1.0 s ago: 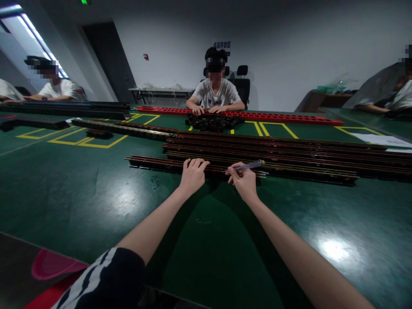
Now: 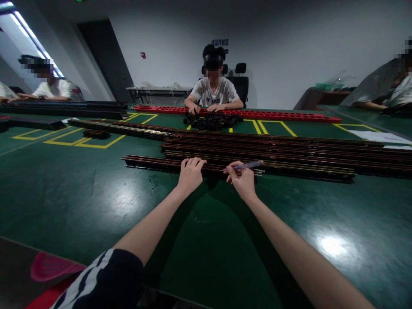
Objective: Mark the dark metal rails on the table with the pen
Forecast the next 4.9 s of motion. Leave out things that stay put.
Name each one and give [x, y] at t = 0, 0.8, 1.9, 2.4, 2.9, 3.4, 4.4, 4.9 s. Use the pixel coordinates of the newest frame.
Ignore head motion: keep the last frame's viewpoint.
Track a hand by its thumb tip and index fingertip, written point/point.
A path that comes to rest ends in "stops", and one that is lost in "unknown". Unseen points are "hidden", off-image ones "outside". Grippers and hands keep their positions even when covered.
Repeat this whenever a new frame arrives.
left hand: [197, 170]/[207, 163] [208, 171]/[211, 163] stops
right hand: [225, 165]/[227, 170] [227, 165]/[229, 171] [229, 167]/[231, 171] [232, 166]/[234, 171] stops

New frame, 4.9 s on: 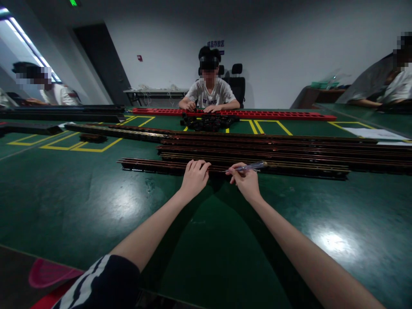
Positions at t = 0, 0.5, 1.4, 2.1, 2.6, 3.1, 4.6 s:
long dark metal rail: [187, 168] [184, 168] [180, 168] [179, 168] [179, 168] [179, 168] [176, 168]

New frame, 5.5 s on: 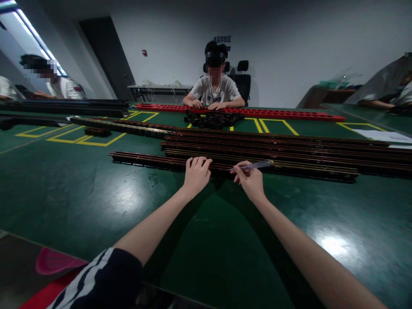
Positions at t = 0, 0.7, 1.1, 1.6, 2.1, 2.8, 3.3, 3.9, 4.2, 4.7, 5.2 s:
translucent purple pen: [252, 167] [253, 166] [251, 167] [251, 166] [255, 166] [259, 166] [258, 169] [238, 180] [234, 179] [240, 178] [238, 179]
long dark metal rail: [176, 164] [176, 164] [172, 163] [170, 163] [171, 163] [171, 162] [171, 163] [179, 165] [181, 164] [193, 166] [193, 167]
right hand: [233, 165]/[235, 169] [234, 164]/[236, 169] [232, 165]/[233, 170] [232, 166]/[233, 170] [237, 163]/[238, 169] [242, 163]/[242, 169] [240, 165]/[240, 171] [232, 172]/[227, 170] [232, 176]/[228, 171] [241, 178]/[235, 170] [235, 176]/[233, 174]

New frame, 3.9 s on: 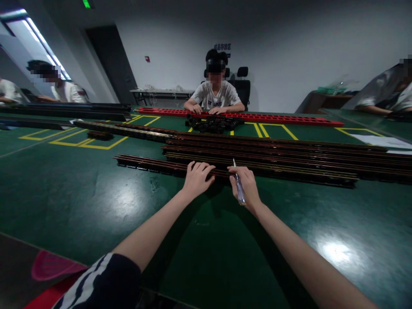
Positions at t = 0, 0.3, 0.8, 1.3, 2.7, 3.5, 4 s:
long dark metal rail: [180, 168] [181, 168] [194, 170] [194, 171] [220, 176] [231, 177] [234, 178]
left hand: [213, 175]/[215, 168] [212, 176]/[214, 168] [205, 173]/[211, 166] [202, 172]/[210, 166] stops
right hand: [232, 176]/[228, 174] [232, 180]/[228, 175] [241, 182]/[236, 174] [235, 180]/[234, 178] [240, 180]/[234, 176] [238, 182]/[232, 176] [231, 179]/[231, 176]

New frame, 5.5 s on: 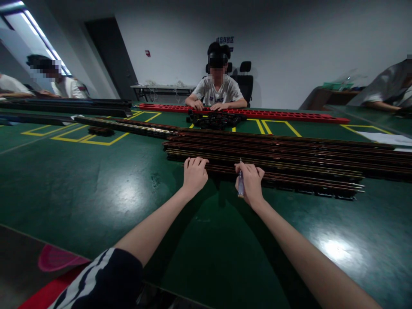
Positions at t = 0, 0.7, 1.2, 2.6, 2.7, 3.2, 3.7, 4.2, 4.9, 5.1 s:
translucent purple pen: [241, 180] [239, 179] [241, 179] [244, 176] [245, 176] [238, 157] [232, 156] [227, 158] stops
long dark metal rail: [264, 179] [269, 180] [279, 182] stops
left hand: [202, 168]/[209, 163] [203, 168]/[210, 163] [206, 170]/[213, 165] [203, 161]/[204, 173] stops
right hand: [241, 179]/[235, 174] [236, 176]/[234, 173] [243, 177]/[237, 172] [240, 174]/[237, 167] [241, 171]/[237, 164] [222, 152]/[219, 161] [216, 156]/[219, 162] [215, 161]/[216, 163] stops

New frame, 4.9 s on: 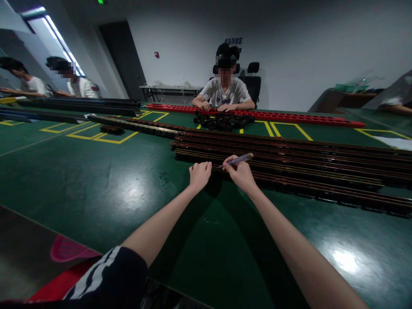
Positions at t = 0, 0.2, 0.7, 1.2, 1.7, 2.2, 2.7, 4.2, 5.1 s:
translucent purple pen: [236, 161] [238, 160] [240, 159] [238, 158] [238, 159] [238, 159] [244, 157] [247, 159] [251, 159]
right hand: [224, 164]/[224, 165] [225, 162]/[226, 165] [228, 161]/[228, 164] [225, 161]/[227, 164] [226, 163]/[226, 165] [227, 162]/[226, 165] [231, 159]/[231, 163] [234, 161]/[233, 165] [239, 161]/[238, 165]

